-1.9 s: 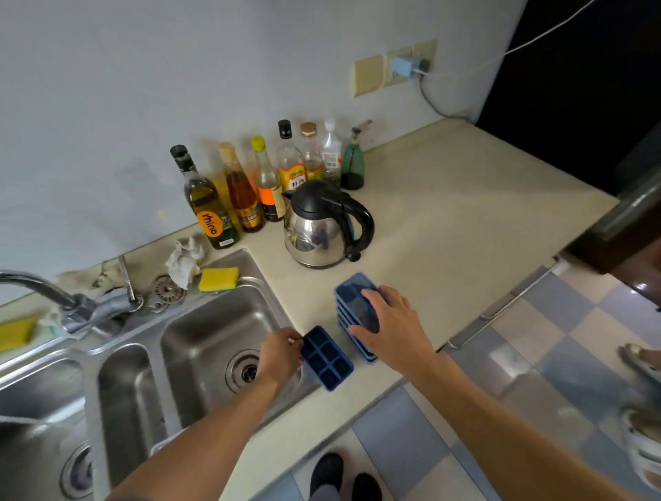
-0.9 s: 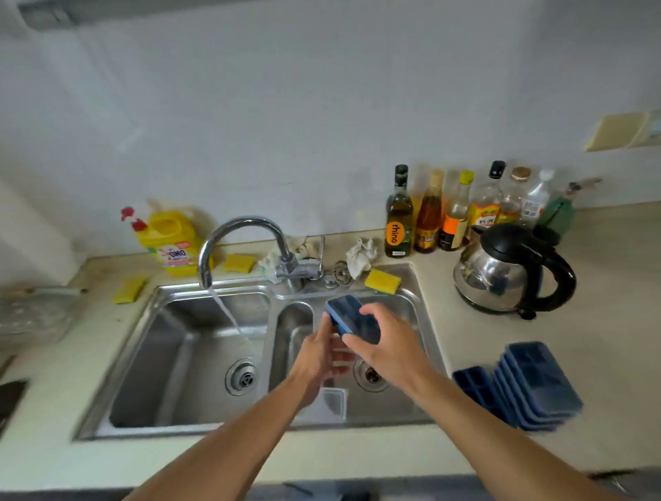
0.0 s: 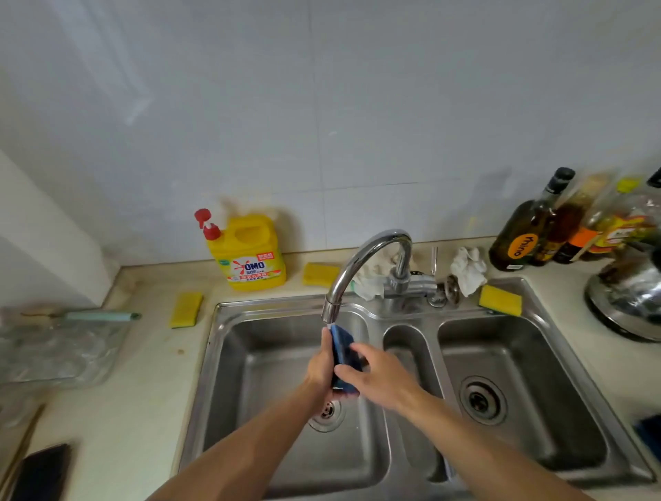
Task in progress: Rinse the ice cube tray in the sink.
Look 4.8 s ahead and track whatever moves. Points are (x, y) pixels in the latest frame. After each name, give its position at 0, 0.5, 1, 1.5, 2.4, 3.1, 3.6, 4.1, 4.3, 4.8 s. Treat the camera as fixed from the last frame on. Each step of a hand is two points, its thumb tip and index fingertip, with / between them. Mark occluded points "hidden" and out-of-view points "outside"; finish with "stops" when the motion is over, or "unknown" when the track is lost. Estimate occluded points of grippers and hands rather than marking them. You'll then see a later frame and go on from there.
blue ice cube tray: (343, 356) (328, 350) (330, 348) (340, 344) (345, 353) (333, 352) (331, 344) (350, 344) (339, 336) (325, 327)
clear plastic tray lid: (348, 354) (344, 349) (368, 338) (416, 383) (464, 458) (458, 461) stops
left hand: (328, 329)/(352, 352) (322, 310)/(334, 340) (325, 316)/(333, 344) (344, 320)/(344, 330) (344, 335)/(339, 340) (327, 328)/(330, 335) (323, 335)/(334, 335) (326, 346)/(335, 338) (315, 338)/(323, 331) (311, 331)/(313, 326)
right hand: (334, 367)/(342, 345) (331, 344)/(338, 332) (361, 339)/(373, 329) (427, 415)/(431, 370) (504, 485)/(472, 425) (406, 396)/(402, 352) (339, 359)/(341, 347) (365, 339)/(355, 335) (346, 351)/(347, 338) (332, 337)/(334, 322)

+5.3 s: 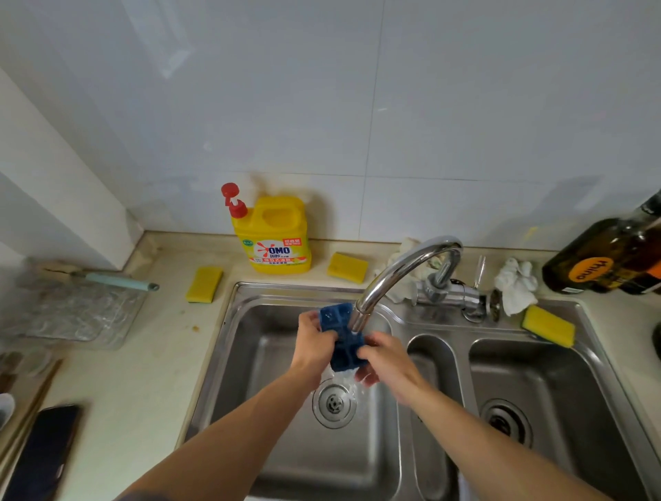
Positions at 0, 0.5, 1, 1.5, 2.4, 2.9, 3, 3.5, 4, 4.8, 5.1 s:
blue ice cube tray: (342, 336) (343, 337) (361, 339) (349, 344) (349, 346) (350, 347) (354, 350) (356, 342) (351, 340) (356, 331) (356, 337)
left hand: (333, 339)/(327, 320) (336, 340)/(342, 324) (357, 343)/(361, 321) (331, 350)/(347, 329) (334, 346)/(339, 341) (328, 336)/(338, 335) (329, 343)/(338, 341) (336, 350)/(345, 333) (334, 351)/(340, 332) (329, 334)/(336, 330) (334, 334)/(337, 328)
right hand: (359, 355)/(355, 348) (353, 356)/(346, 347) (357, 332)/(359, 319) (364, 332)/(368, 331) (370, 349)/(362, 331) (361, 341)/(358, 339) (369, 346)/(362, 342) (370, 338)/(368, 334) (370, 351)/(366, 334) (370, 341)/(365, 326) (368, 350)/(370, 339)

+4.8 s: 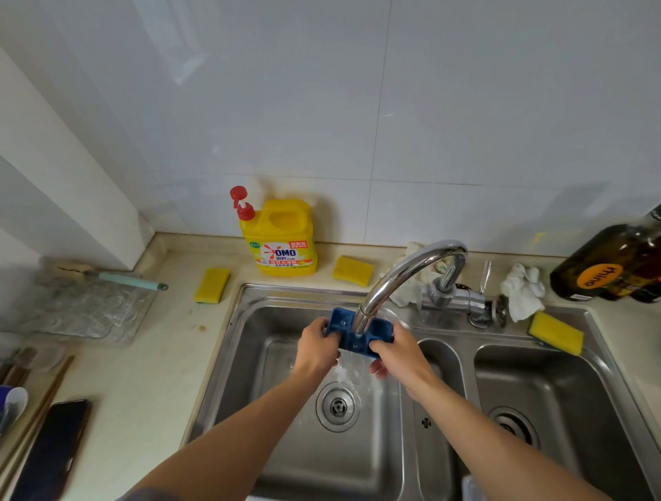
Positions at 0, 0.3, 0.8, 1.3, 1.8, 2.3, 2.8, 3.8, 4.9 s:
blue ice cube tray: (360, 334) (361, 340) (362, 335) (352, 345) (351, 337) (361, 354) (360, 345) (363, 346) (363, 337)
left hand: (334, 336)/(340, 332) (338, 336)/(342, 330) (355, 334)/(348, 324) (349, 340)/(332, 314) (340, 342)/(351, 342) (348, 347)/(355, 353) (343, 341)/(350, 333) (347, 343)/(351, 325) (347, 350)/(353, 330)
right hand: (374, 344)/(370, 329) (372, 353)/(374, 342) (373, 347)/(375, 339) (367, 359)/(362, 355) (359, 349)/(360, 347) (364, 351)/(363, 334) (379, 344)/(376, 342) (376, 341)/(374, 343) (380, 326)/(375, 317)

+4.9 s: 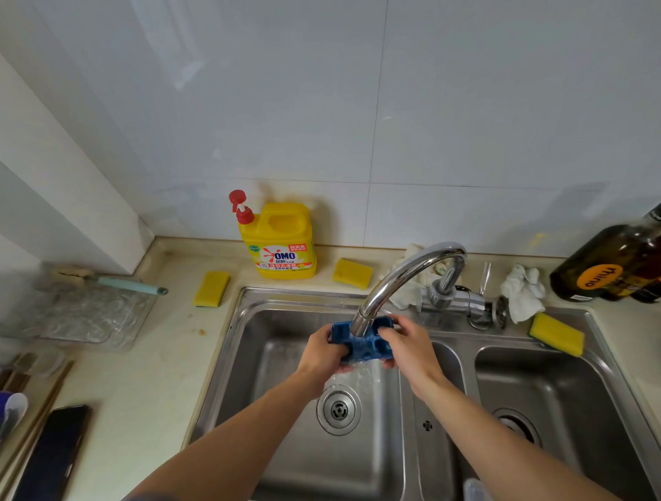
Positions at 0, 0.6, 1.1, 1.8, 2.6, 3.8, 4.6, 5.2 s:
blue ice cube tray: (362, 340) (373, 331) (375, 326) (372, 327) (352, 336) (369, 360) (352, 347) (346, 340)
left hand: (347, 353)/(353, 333) (358, 344)/(358, 339) (350, 336)/(356, 333) (339, 317)/(350, 327) (333, 309)/(331, 320) (338, 350)/(347, 358) (327, 317)/(332, 325) (322, 312)/(329, 314)
right hand: (380, 329)/(375, 320) (389, 317)/(396, 316) (392, 310)/(398, 311) (392, 314)/(393, 318) (369, 338)/(359, 345) (393, 346)/(392, 355) (374, 351)/(371, 356) (371, 350)/(365, 353)

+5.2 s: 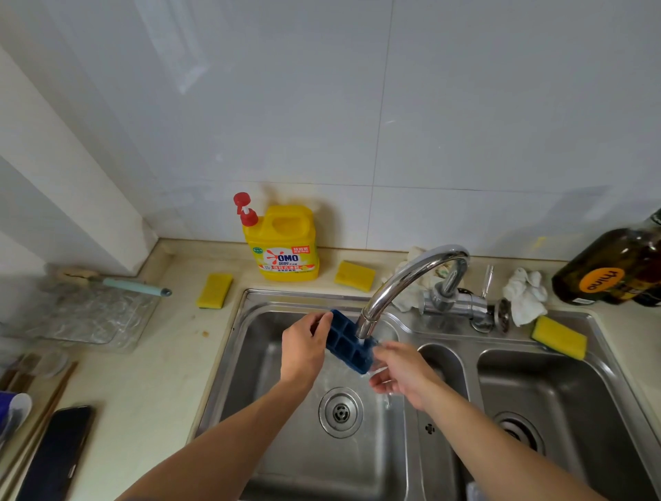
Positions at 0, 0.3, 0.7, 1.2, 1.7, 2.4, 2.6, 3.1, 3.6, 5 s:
blue ice cube tray: (349, 342) (355, 341) (368, 337) (378, 335) (371, 328) (354, 333) (358, 343) (373, 354) (378, 347) (361, 336)
left hand: (325, 314)/(332, 316) (325, 317)/(332, 320) (338, 329)/(347, 326) (357, 346)/(366, 340) (346, 337)/(352, 327) (328, 315)/(328, 312) (332, 323)/(336, 322) (345, 353)/(359, 359) (352, 350)/(366, 356) (331, 324)/(337, 322)
right hand: (374, 352)/(368, 355) (377, 346)/(373, 349) (394, 331)/(390, 330) (398, 318)/(396, 319) (396, 316)/(391, 317) (377, 343)/(368, 344) (381, 345)/(375, 348) (393, 334)/(392, 338) (391, 327)/(397, 328) (385, 344)/(381, 340)

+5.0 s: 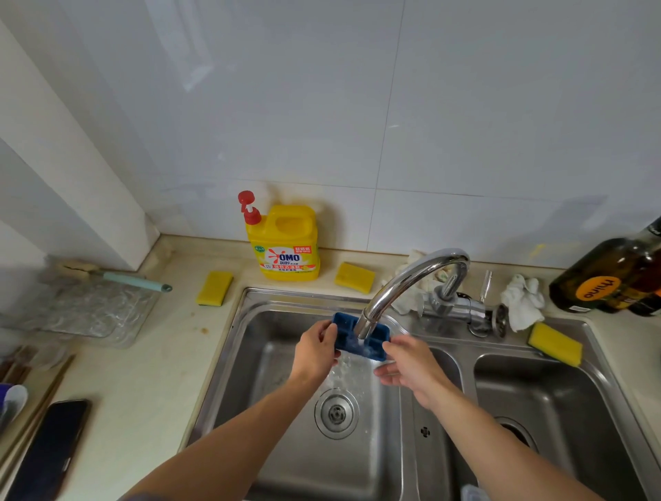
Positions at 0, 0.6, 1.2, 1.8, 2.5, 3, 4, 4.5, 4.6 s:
blue ice cube tray: (360, 337) (346, 342) (368, 350) (367, 374) (499, 405) outside outside outside outside
left hand: (331, 324)/(337, 323) (327, 319)/(328, 319) (341, 333)/(353, 344) (339, 353)/(347, 364) (435, 390)/(432, 385) (578, 467)/(575, 440) outside outside outside
right hand: (384, 345)/(380, 341) (373, 356)/(369, 352) (387, 337)/(386, 334) (394, 355)/(380, 379) (494, 431)/(502, 403) outside outside outside outside

